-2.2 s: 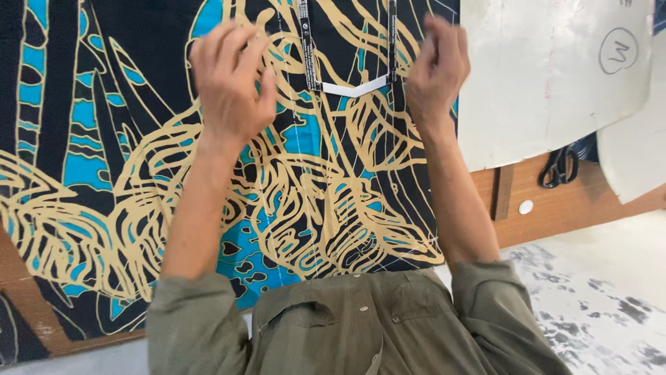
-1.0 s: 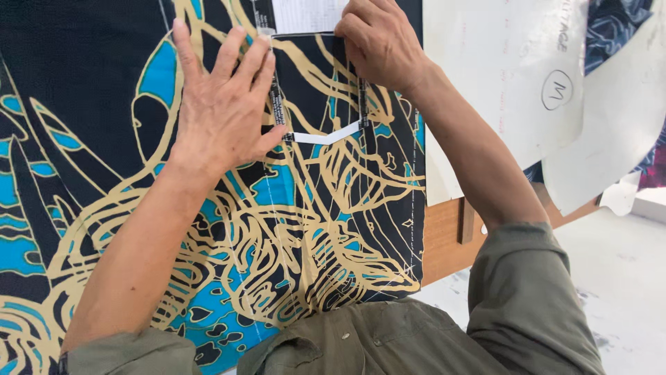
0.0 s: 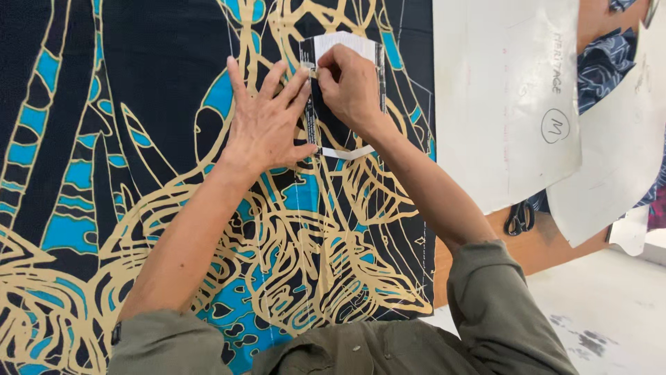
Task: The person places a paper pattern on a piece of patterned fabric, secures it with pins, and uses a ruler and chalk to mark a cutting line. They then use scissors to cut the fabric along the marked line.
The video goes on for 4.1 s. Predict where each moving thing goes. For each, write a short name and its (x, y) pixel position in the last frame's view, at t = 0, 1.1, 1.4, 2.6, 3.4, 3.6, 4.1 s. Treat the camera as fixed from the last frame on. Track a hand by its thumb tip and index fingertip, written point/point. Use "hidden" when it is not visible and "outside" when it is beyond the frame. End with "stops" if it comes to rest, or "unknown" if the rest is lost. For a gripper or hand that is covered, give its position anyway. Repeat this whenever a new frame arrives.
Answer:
pocket-shaped paper frame template: (344, 96) (347, 104) (347, 109) (357, 110) (339, 84) (399, 151) (483, 172)
small white chalk piece: (314, 71) hidden hidden hidden (435, 240) hidden hidden
left hand: (313, 150)/(303, 82) (310, 151)/(303, 80) (323, 151)/(300, 83) (352, 160)/(331, 70) (306, 104)/(301, 102) (369, 157)/(369, 150) (401, 247)/(400, 227)
right hand: (323, 70)/(326, 66) (355, 160)/(352, 157) (355, 162)/(349, 157) (379, 105)/(383, 105) (434, 237)/(434, 231) (437, 227)/(430, 225) (498, 186)/(492, 184)

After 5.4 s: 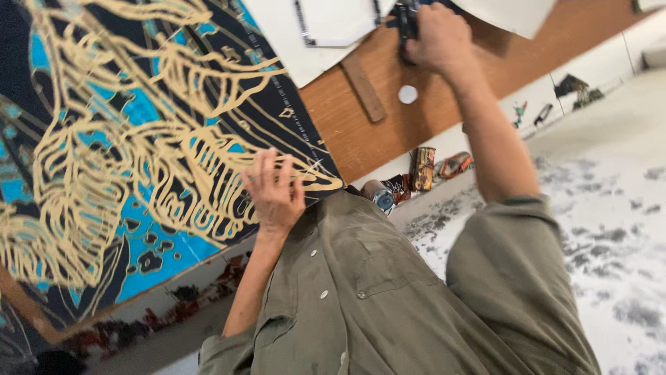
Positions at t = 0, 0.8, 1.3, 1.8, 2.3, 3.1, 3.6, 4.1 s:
black-handled tailor's scissors: (407, 23) (383, 103) (228, 188) (227, 234) (261, 277) (244, 284) (243, 290) (246, 291)
left hand: (297, 178)/(288, 158) (88, 263)/(65, 266) (82, 264)/(57, 262) (212, 250)/(195, 237) (207, 244)/(198, 245) (197, 247)/(185, 239) (195, 248)/(187, 237) (203, 248)/(194, 238)
right hand: (412, 37)/(422, 21) (395, 140)/(392, 128) (247, 198)/(252, 190) (256, 260)/(265, 246) (288, 311)/(303, 294) (261, 314)/(273, 307) (259, 320)/(271, 314) (261, 323)/(273, 317)

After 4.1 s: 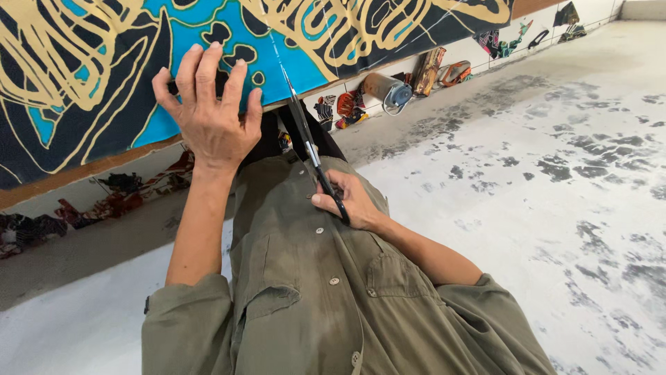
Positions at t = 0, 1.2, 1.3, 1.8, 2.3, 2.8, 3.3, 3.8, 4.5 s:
black-handled tailor's scissors: (314, 156) (308, 145) (306, 143) (305, 132) (300, 127) (302, 121) (330, 96) (338, 64) (314, 119)
left hand: (254, 89)/(242, 69) (239, 71)/(214, 41) (238, 68)/(213, 39) (234, 56)/(205, 23) (228, 53)/(201, 19) (229, 48)/(203, 15) (239, 26)/outside (238, 11)/outside (239, 42)/(213, 10)
right hand: (314, 200)/(323, 196) (309, 185)/(317, 190) (308, 183)/(315, 188) (304, 170)/(314, 175) (299, 166)/(310, 170) (303, 161)/(312, 165) (330, 136)/(336, 140) (337, 108)/(342, 114) (314, 158)/(319, 161)

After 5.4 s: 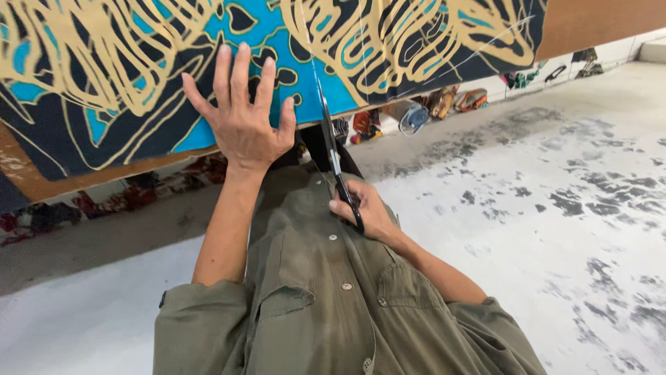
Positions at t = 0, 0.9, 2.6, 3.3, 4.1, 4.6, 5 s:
black-handled tailor's scissors: (335, 164) (323, 155) hidden (469, 162) (476, 132) (484, 113) (493, 90)
left hand: (287, 95)/(270, 61) (287, 109)/(265, 78) (456, 49)/(459, 26) (477, 83)/(464, 58) (466, 85)/(463, 48) (473, 81)/(467, 29) (473, 83)/(465, 33)
right hand: (333, 205)/(340, 205) (321, 194)/(329, 198) unknown

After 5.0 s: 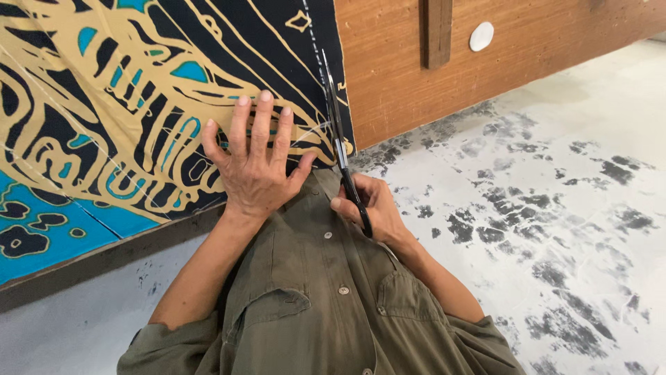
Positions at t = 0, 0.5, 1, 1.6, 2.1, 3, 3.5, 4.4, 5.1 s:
black-handled tailor's scissors: (341, 154) (337, 124) (332, 93) (320, 46) outside outside outside outside outside
left hand: (312, 154)/(288, 110) (314, 151)/(289, 111) (312, 148)/(288, 110) (310, 150)/(288, 112) (300, 151)/(288, 115) (300, 151)/(292, 115) (301, 147)/(292, 110) (294, 125)/(286, 93) (324, 45)/(306, 21)
right hand: (334, 198)/(344, 203) (330, 174)/(342, 179) (323, 151)/(336, 157) (312, 108)/(326, 120) (301, 70)/(316, 85) outside/(298, 6) outside outside outside

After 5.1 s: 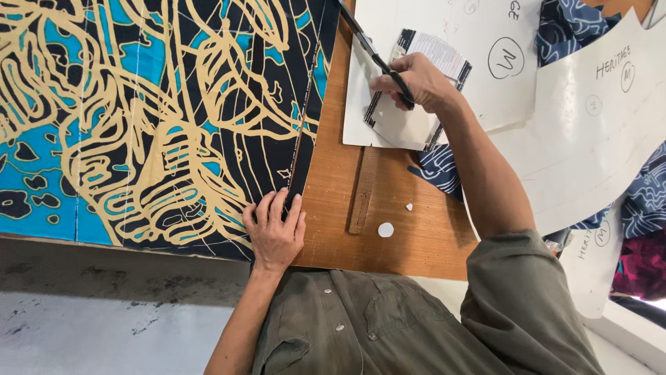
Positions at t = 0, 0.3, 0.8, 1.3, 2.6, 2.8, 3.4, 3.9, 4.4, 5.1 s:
black-handled tailor's scissors: (370, 50) (368, 46) (381, 59) (365, 211) (328, 209) (324, 208) (295, 211) (263, 223) (241, 232) (202, 246)
narrow dark patterned fabric strip: (309, 135) (305, 128) (275, 233) hidden hidden hidden hidden hidden hidden hidden
left hand: (302, 213)/(297, 197) (295, 207)/(293, 201) (239, 290)/(242, 279) (265, 244)/(262, 246) (258, 241)/(254, 245) (258, 240)/(254, 245) (253, 242)/(249, 246) (249, 245)/(243, 250) (246, 248)/(240, 254) (245, 248)/(238, 255)
right hand: (376, 84)/(384, 89) (379, 82)/(386, 84) (397, 96)/(413, 107) (401, 229)/(401, 220) (358, 229)/(368, 214) (353, 228)/(366, 212) (324, 230)/(338, 214) (292, 244)/(309, 231) (267, 254)/(284, 240) (223, 272)/(243, 262)

